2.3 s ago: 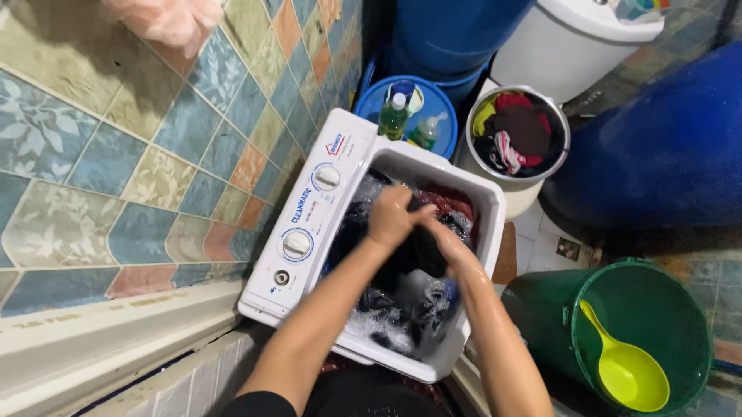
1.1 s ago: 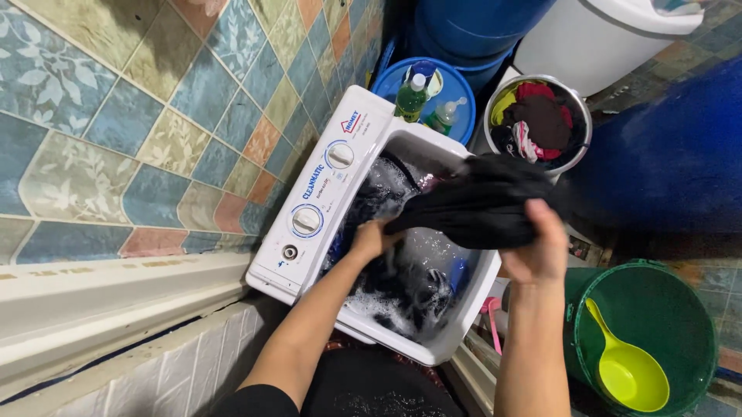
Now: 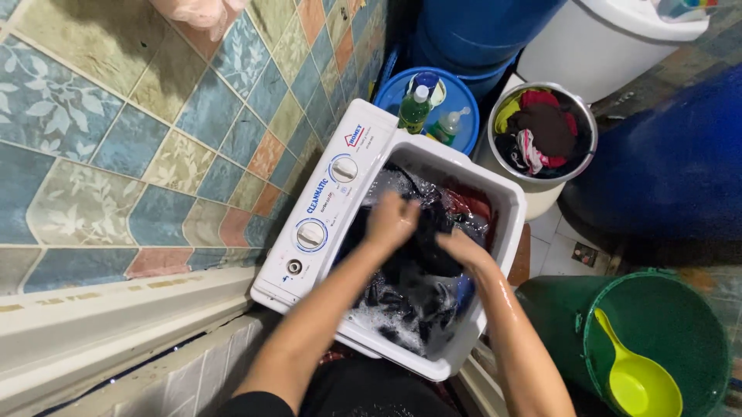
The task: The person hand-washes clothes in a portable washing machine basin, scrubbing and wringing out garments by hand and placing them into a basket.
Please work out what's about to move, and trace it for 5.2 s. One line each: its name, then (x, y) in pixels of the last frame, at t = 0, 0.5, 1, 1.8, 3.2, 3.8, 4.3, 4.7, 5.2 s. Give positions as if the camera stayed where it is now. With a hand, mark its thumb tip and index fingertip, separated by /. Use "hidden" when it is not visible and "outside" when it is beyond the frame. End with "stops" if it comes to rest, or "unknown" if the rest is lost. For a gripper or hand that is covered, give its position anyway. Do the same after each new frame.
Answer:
black garment: (429, 241) (453, 236) (417, 248) (406, 249) (429, 227) (429, 224) (437, 239) (455, 203) (441, 222)
left hand: (417, 203)/(402, 210) (446, 226)/(443, 220) (492, 285)/(482, 262) (412, 232)/(403, 220) (463, 247)/(447, 243) (383, 263)/(396, 230) (418, 263)/(409, 228) (447, 236)/(425, 203) (413, 211)/(409, 195)
right hand: (431, 235)/(429, 234) (479, 210)/(476, 223) (454, 230)/(442, 221) (414, 258)/(414, 220) (442, 202)/(432, 202) (433, 254)/(441, 241) (435, 260)/(438, 253) (492, 228)/(477, 214) (489, 212)/(498, 202)

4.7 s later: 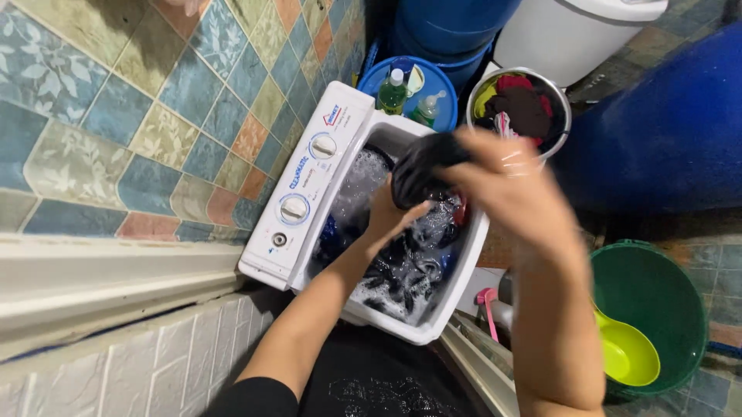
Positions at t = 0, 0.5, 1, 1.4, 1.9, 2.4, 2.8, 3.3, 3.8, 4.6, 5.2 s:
black garment: (427, 168) (421, 193) (470, 186) (408, 188) (414, 184) (450, 233) (396, 205) (396, 208) (385, 198) (418, 235) (533, 176)
left hand: (427, 208)/(406, 179) (394, 185)/(391, 171) (455, 187)/(455, 177) (360, 183)/(392, 176) (396, 149)/(398, 139) (450, 220)/(458, 215) (372, 178)/(402, 170) (380, 170)/(403, 170) (415, 177)/(416, 189) (431, 229)/(424, 224) (380, 194)/(380, 206)
right hand: (445, 171)/(434, 162) (464, 181)/(473, 172) (436, 179)/(430, 167) (429, 169)/(418, 167) (436, 207)/(428, 204) (447, 207)/(432, 190) (431, 179)/(410, 177) (434, 187)/(415, 186) (377, 217)/(379, 217) (367, 263)/(362, 251) (587, 181)/(561, 169)

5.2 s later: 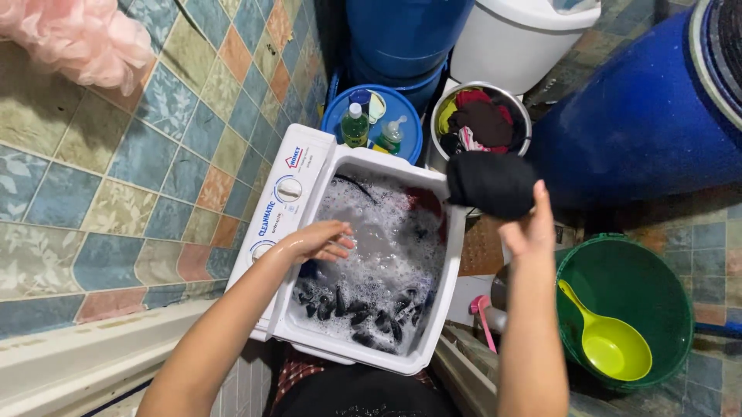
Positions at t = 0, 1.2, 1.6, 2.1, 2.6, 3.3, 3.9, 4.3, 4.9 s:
black garment: (492, 183) (465, 117) stops
dark garment: hidden hidden hidden hidden (304, 301) (176, 316) (248, 271) (239, 257) (239, 257)
black and gray patterned garment: (354, 313) (354, 313) (354, 313) (354, 313) (354, 313) (354, 313) (354, 313) (351, 303) (399, 231)
left hand: (346, 224)/(350, 235) (356, 235)/(343, 208) (362, 263)/(360, 258) (348, 261)/(351, 259) (348, 244)/(353, 247) (342, 255)/(339, 234) (317, 245)/(318, 237) (307, 251)/(301, 248) (311, 249)/(301, 249)
right hand: (540, 183)/(516, 173) (447, 208)/(465, 183) (448, 208)/(467, 182) (451, 210)/(463, 185) (351, 296)/(351, 265) (359, 200)/(361, 201) (396, 206)/(398, 190) (351, 285)/(337, 275) (441, 186)/(435, 177)

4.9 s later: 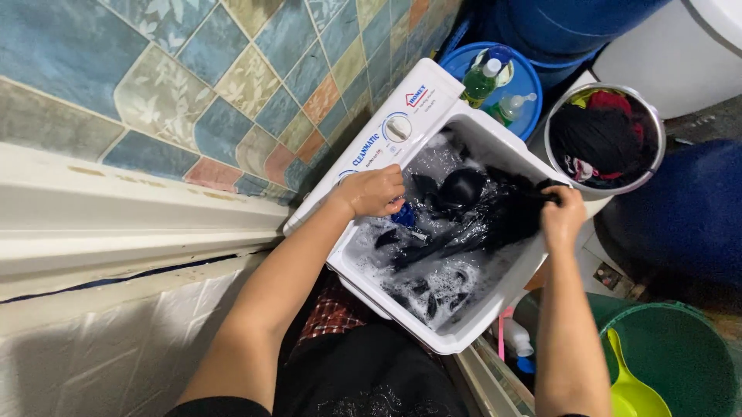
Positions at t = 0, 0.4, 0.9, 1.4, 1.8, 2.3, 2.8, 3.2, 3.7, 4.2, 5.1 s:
black and gray patterned garment: (493, 226) (429, 255) (421, 253) (457, 208) (466, 201) (447, 237) (444, 236) (455, 227) (478, 216) (470, 201) (470, 201)
blue garment: (403, 215) (403, 215) (403, 215) (403, 215) (403, 215) (414, 196) (427, 172) (430, 153) stops
right hand: (550, 200)/(548, 189) (433, 257)/(433, 237) (433, 241)/(440, 234) (468, 198)/(472, 198) (386, 273)/(379, 264) (455, 240)/(444, 223) (462, 186)/(459, 177) (411, 263)/(411, 263) (444, 240)/(443, 237) (400, 265)/(391, 257) (498, 187)/(502, 166)

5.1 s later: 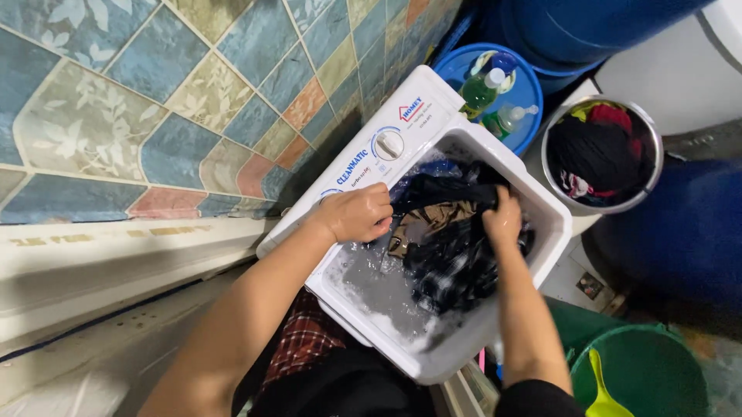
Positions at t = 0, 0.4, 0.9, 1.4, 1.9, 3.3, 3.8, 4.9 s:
tan and black garment: (438, 208) (454, 215) (437, 206) (437, 206) (430, 230) (448, 227) stops
black shirt with white lettering: hidden hidden hidden hidden (420, 271) (432, 281) stops
left hand: (388, 222)/(378, 222) (395, 227)/(384, 226) (384, 226)/(376, 223) (389, 226)/(381, 225) (390, 221)/(381, 222) (386, 227)/(384, 226) (371, 224)/(364, 225) (387, 226)/(377, 226)
right hand: (491, 208)/(497, 186) (481, 215)/(487, 218) (353, 276)/(344, 274) (367, 280)/(357, 273) (467, 248)/(450, 225) (350, 257)/(337, 248) (362, 262)/(348, 246) (425, 266)/(446, 221)

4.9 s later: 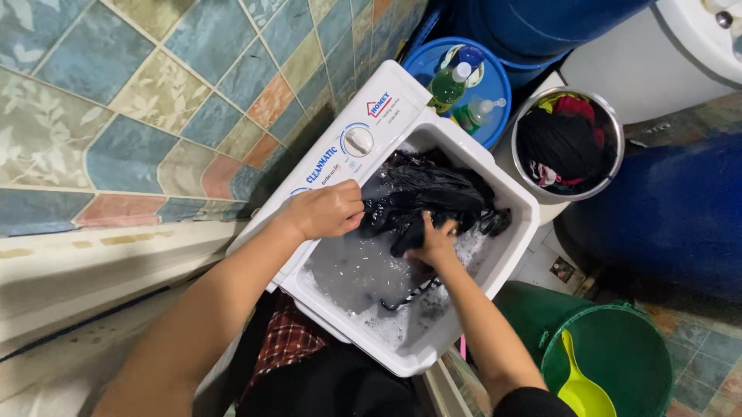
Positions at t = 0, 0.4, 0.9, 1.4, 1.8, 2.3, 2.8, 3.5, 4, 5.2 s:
black shirt with white lettering: (417, 290) (417, 290) (417, 290) (414, 280) (414, 290) (427, 262) (442, 260) (575, 316) (537, 321) (462, 264)
left hand: (360, 217)/(351, 217) (360, 218)/(348, 218) (354, 224)/(347, 222) (373, 234)/(387, 219) (379, 258)/(383, 231) (390, 243)/(389, 236) (397, 255)/(382, 228) (425, 222)/(433, 197) (503, 197)/(490, 134) (425, 232)/(422, 213)
right hand: (407, 254)/(426, 208) (421, 229)/(421, 212) (418, 200)/(411, 181) (414, 270)/(441, 251) (427, 283)/(422, 271) (475, 248)/(483, 225) (403, 269)/(417, 253) (584, 244)/(585, 229) (532, 229)/(533, 221) (470, 267)/(475, 264)

